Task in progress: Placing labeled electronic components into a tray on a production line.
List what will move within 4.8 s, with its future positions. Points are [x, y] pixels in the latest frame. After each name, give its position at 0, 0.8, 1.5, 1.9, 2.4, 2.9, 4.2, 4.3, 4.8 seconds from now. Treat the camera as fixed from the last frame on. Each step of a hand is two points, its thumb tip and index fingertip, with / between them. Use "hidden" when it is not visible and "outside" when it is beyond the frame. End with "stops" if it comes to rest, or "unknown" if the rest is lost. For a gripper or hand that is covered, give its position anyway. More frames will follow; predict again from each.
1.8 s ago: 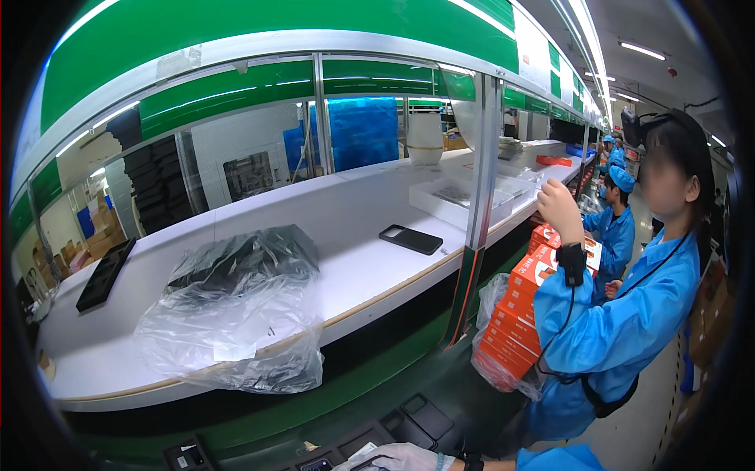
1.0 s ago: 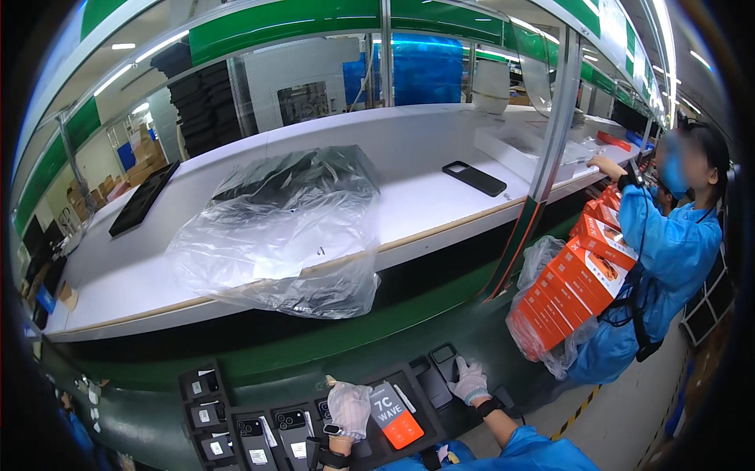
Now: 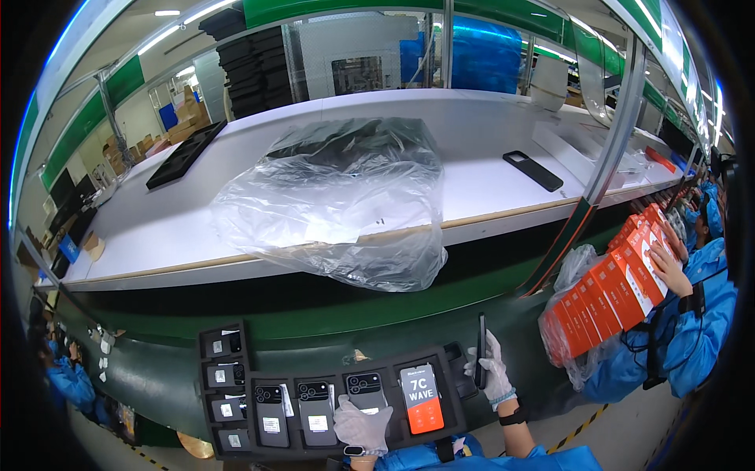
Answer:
smartphone with 7C Wave screen film: [368, 398] [372, 408] [359, 385] [353, 398] [362, 417] [367, 417] hidden hidden hidden
black phone case: [481, 351] [413, 397] [367, 389] [357, 391] [365, 405] [370, 401] hidden hidden hidden
left hand: [384, 411]/[345, 398] [360, 403]/[363, 386] [365, 376]/[349, 355] [347, 390]/[336, 371] [356, 413]/[356, 399] [362, 408]/[360, 398] [375, 419]/[366, 397] [374, 418]/[361, 396] [383, 427]/[353, 406]
right hand: [480, 364]/[486, 332] [414, 402]/[414, 367] [370, 412]/[374, 384] [351, 410]/[358, 385] [376, 418]/[365, 397] [379, 404]/[375, 393] [372, 414]/[364, 402] [387, 403]/[382, 367] [537, 194]/[543, 176]

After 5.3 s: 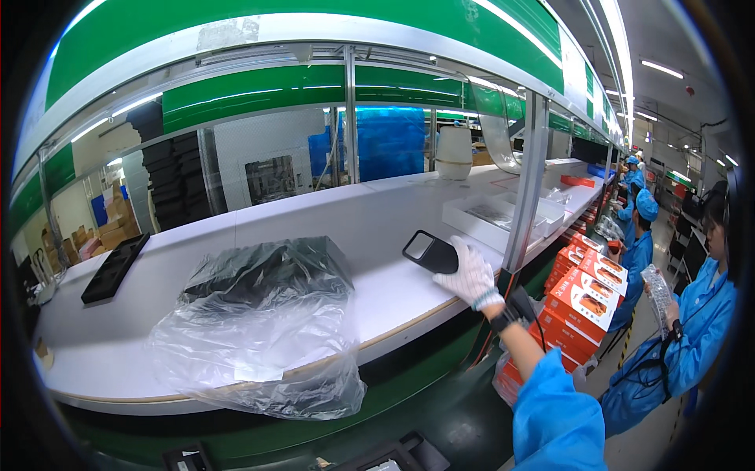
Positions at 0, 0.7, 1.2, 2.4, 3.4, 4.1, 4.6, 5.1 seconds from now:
black phone case: [432, 253] [408, 387] [398, 419] [353, 458] [367, 453] outside outside outside
right hand: [437, 278]/[455, 239] [417, 421]/[454, 375] [409, 440]/[440, 404] outside/[374, 432] [381, 459]/[347, 451] outside outside outside

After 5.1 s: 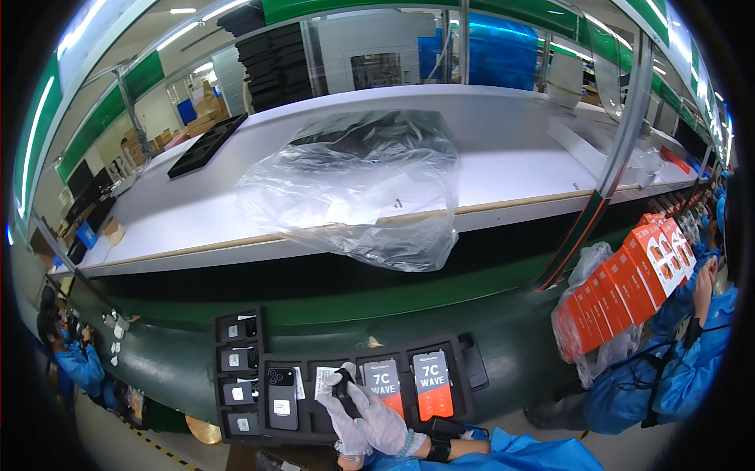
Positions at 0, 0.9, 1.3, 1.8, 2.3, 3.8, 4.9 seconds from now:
smartphone with 7C Wave screen film: [343, 390] [315, 405] [316, 406] [323, 402] [317, 393] stops
smartphone with 7C Wave screen film: [282, 397] [282, 397] [282, 397] [282, 397] [282, 385] [294, 391] [216, 370]
black phone case: [348, 394] [323, 389] [322, 389] [331, 377] hidden hidden hidden
black phone case: [473, 360] [473, 360] [473, 360] [473, 360] [482, 358] [501, 356] [261, 392]
left hand: [330, 395]/[341, 373] [308, 398]/[322, 392] [315, 399]/[314, 389] [323, 384]/[315, 376] [302, 411]/[274, 393] [298, 413]/[298, 398] [214, 372]/[230, 355]
right hand: [351, 420]/[353, 382] [333, 397]/[331, 385] [332, 392]/[330, 381] [332, 390]/[336, 360] [477, 365]/[492, 344] [495, 353]/[514, 327] [266, 425]/[261, 393]

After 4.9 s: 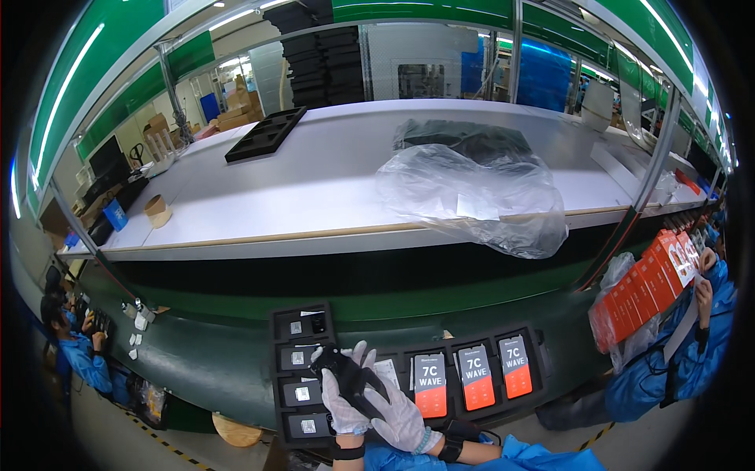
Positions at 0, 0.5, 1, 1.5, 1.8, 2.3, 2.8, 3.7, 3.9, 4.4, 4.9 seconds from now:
smartphone with 7C Wave screen film: [335, 366] [337, 369] [370, 385] [376, 401] [376, 399] [377, 400] [377, 397] [380, 387] [380, 387] [380, 387] hidden
black phone case: [361, 387] [356, 386] [372, 385] [376, 388] [375, 383] [376, 380] [378, 368] hidden hidden hidden hidden
black foam tray of phones: [303, 376] [303, 376] [303, 376] [303, 376] [303, 376] [303, 376] [303, 376] [312, 374] [309, 374] [307, 397] [419, 386]
smartphone with 7C Wave screen film: [309, 426] [309, 426] [309, 426] hidden hidden hidden hidden [325, 424] [316, 426] [322, 429] [494, 378]
smartphone with 7C Wave screen film: [304, 393] [304, 393] [304, 393] [304, 393] [304, 393] [304, 393] [304, 393] [316, 392] [310, 391] [303, 390] [431, 390]
left hand: [322, 369]/[341, 349] [320, 364]/[334, 344] [369, 383]/[367, 367] [364, 396]/[367, 391] [364, 390]/[365, 383] [366, 386]/[367, 382] [367, 374]/[366, 364] [289, 399]/[280, 408] [276, 395]/[263, 396] [280, 420]/[278, 413] [433, 446]/[439, 444]
right hand: [370, 421]/[367, 388] [365, 418]/[361, 388] [370, 399]/[375, 375] [381, 397]/[373, 381] [377, 390]/[375, 378] [383, 386]/[380, 375] [383, 373]/[378, 355] [418, 393]/[416, 371] [408, 401]/[404, 383] [348, 427]/[360, 414] [520, 336]/[513, 335]

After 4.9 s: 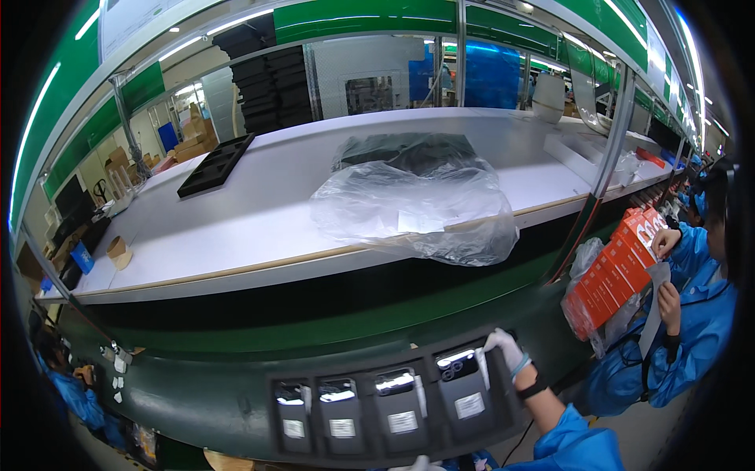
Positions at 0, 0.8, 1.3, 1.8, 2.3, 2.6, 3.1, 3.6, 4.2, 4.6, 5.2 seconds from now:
black foam tray of phones: [389, 404] [422, 402] [411, 400] stops
smartphone with 7C Wave screen film: [465, 387] [494, 377] [481, 371] [480, 375] [482, 375] [482, 375] [490, 373] [491, 366] [492, 345] [509, 360] [505, 373]
smartphone with 7C Wave screen film: [400, 407] [450, 394] [438, 391] [438, 392] [454, 378] stops
black phone case: hidden [512, 337] [512, 337] [512, 337] [505, 344] [510, 347] [541, 326] [529, 352] [505, 343] [516, 342] [507, 348]
left hand: [414, 460]/[421, 457] [322, 411]/[318, 413] [312, 434]/[306, 426] [298, 415]/[292, 410] [331, 390]/[345, 381] [467, 391]/[463, 376] [490, 376]/[469, 365] [500, 382]/[497, 369] [492, 350]/[486, 335] [499, 345]/[490, 327] [488, 372]/[490, 360]
right hand: [485, 342]/[478, 342] [498, 361]/[499, 337] [495, 325]/[484, 320] [484, 324]/[469, 332] [497, 355]/[512, 335] [495, 367]/[509, 344] [529, 343]/[540, 321] [515, 374]/[523, 338] [493, 372]/[501, 341] [513, 352]/[508, 330] [512, 354]/[506, 352]

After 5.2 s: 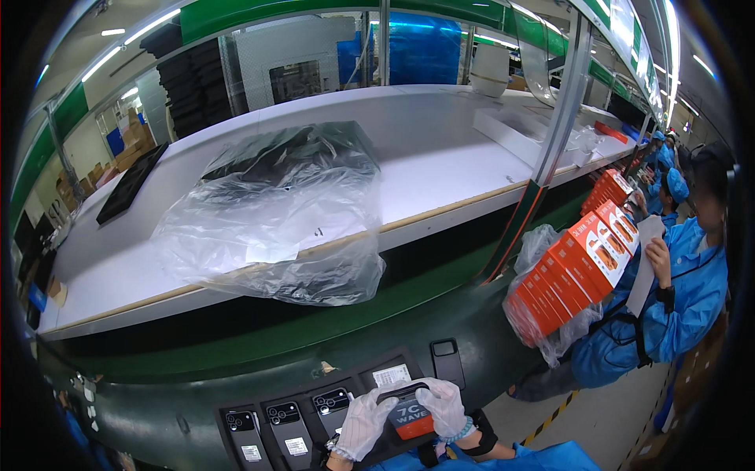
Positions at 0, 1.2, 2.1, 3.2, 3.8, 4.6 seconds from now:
smartphone with 7C Wave screen film: [409, 412] [396, 399] stops
smartphone with 7C Wave screen film: [335, 414] [341, 416] [313, 433] [338, 430] [343, 438] [347, 432]
black phone case: [447, 363] [450, 358] [393, 395] [343, 407] [351, 421] [361, 420]
left hand: [392, 409]/[394, 395] [362, 426]/[322, 415] [316, 433]/[328, 403] [342, 411]/[326, 390] [340, 430]/[336, 419] [362, 428]/[364, 416]
right hand: [414, 394]/[411, 388] [435, 368]/[459, 342] [384, 405]/[382, 372] [346, 414]/[347, 397] [356, 424]/[360, 414] [369, 424]/[360, 417]

